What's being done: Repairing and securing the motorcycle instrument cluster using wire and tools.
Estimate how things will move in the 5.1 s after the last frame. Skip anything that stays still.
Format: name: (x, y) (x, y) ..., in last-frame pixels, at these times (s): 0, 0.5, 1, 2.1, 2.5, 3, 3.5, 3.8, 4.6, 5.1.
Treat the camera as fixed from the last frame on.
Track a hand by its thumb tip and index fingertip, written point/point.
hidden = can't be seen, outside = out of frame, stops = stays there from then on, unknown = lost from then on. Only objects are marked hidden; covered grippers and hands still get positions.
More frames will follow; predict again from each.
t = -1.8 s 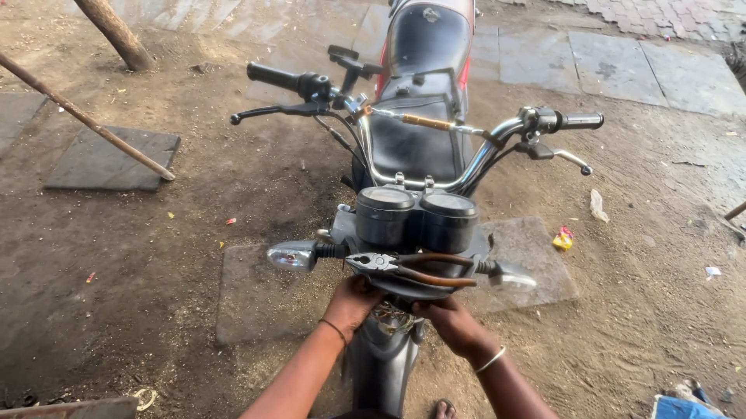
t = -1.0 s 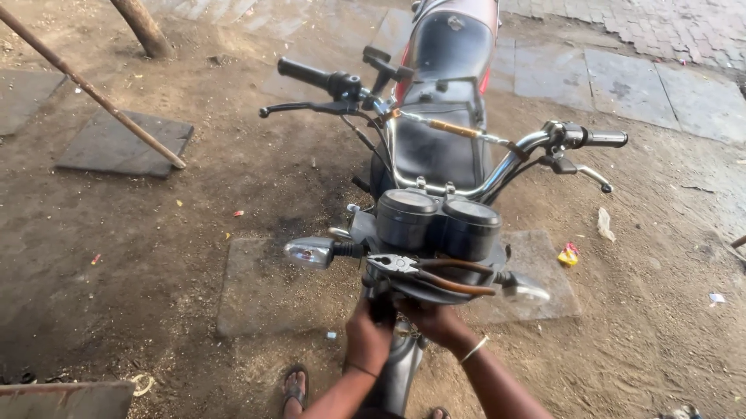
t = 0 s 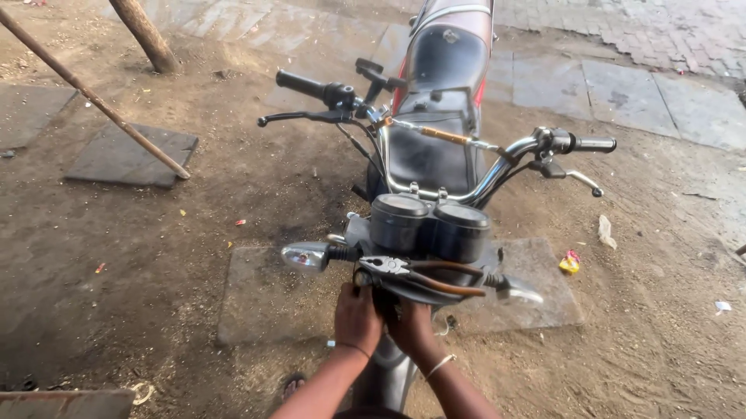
left hand: (375, 299)/(371, 288) (375, 288)/(369, 282) (378, 300)/(374, 287) (373, 286)/(361, 262) (385, 285)/(380, 268) (398, 295)/(388, 277) (414, 312)/(414, 300) (407, 303)/(404, 296) (396, 297)/(397, 296) (404, 299)/(407, 294)
right hand: (381, 303)/(387, 280) (382, 292)/(388, 279) (393, 298)/(395, 281) (393, 290)/(407, 280) (390, 295)/(408, 284) (400, 306)/(404, 293) (423, 316)/(416, 303) (420, 311)/(423, 298) (422, 325)/(424, 298) (425, 329)/(421, 298)

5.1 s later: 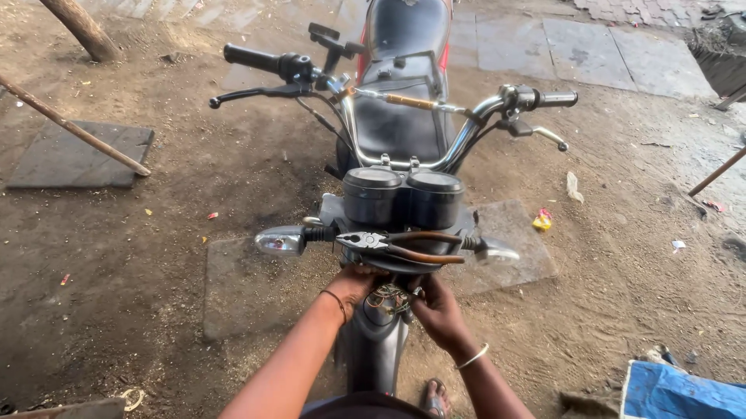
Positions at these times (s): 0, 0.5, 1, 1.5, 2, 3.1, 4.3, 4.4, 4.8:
left hand: (387, 274)/(390, 269) (385, 292)/(379, 286) (392, 294)/(392, 282) (410, 314)/(399, 289) (401, 273)/(401, 270) (396, 271)/(395, 263) (405, 269)/(400, 260) (407, 266)/(402, 259) (387, 256)/(401, 260)
right hand: (410, 300)/(404, 271) (396, 289)/(390, 281) (399, 275)/(398, 267) (402, 291)/(403, 280) (413, 275)/(410, 276) (411, 274)/(401, 276) (413, 273)/(409, 274) (416, 276)/(414, 281) (408, 271)/(405, 272)

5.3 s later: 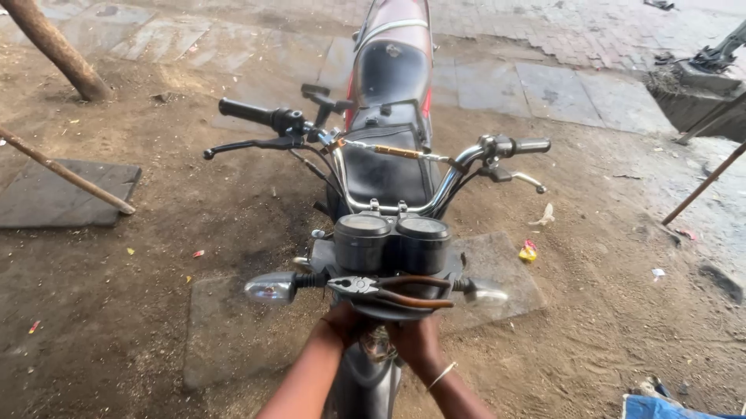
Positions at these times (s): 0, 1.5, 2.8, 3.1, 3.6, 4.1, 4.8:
left hand: (375, 292)/(385, 293) (381, 295)/(379, 285) (383, 307)/(387, 304) (380, 308)/(390, 314) (388, 306)/(389, 303) (394, 301)/(387, 307) (376, 293)/(386, 291)
right hand: (387, 308)/(384, 305) (408, 305)/(407, 306) (392, 307)/(389, 301) (394, 310)/(385, 310) (396, 316)/(391, 326) (393, 321)/(392, 325) (366, 392)/(368, 377)

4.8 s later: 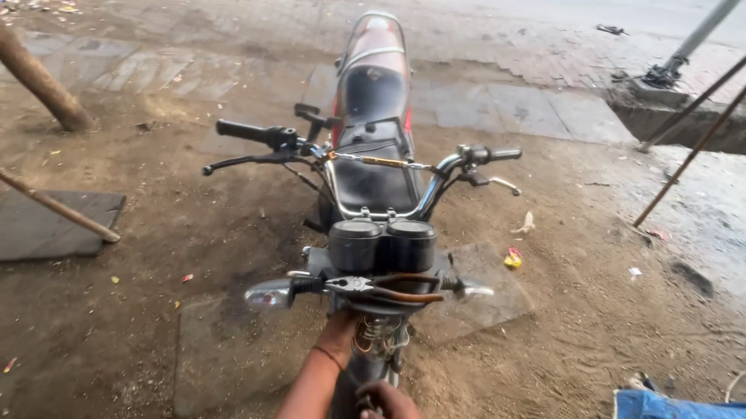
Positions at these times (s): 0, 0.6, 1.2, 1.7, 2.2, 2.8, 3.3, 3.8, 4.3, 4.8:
roll of black electrical tape: (368, 404) (386, 417) (400, 414) (402, 410) (409, 403) (409, 397) (401, 392) (399, 390) stops
left hand: (366, 307)/(376, 305) (368, 310)/(371, 310) (364, 315)/(372, 309) (363, 316)/(368, 325) (369, 323)/(373, 321) (366, 331)/(370, 327) (367, 332)/(370, 330) (365, 338)/(362, 330) (367, 339)/(363, 332) (382, 393)/(380, 393)
right hand: (361, 409)/(362, 393) outside/(383, 408) outside/(391, 406) (398, 415)/(394, 405) (407, 409)/(406, 386) (409, 408)/(403, 384) (394, 402)/(398, 369) (391, 404)/(393, 376) (395, 396)/(396, 389) (396, 404)/(393, 399)

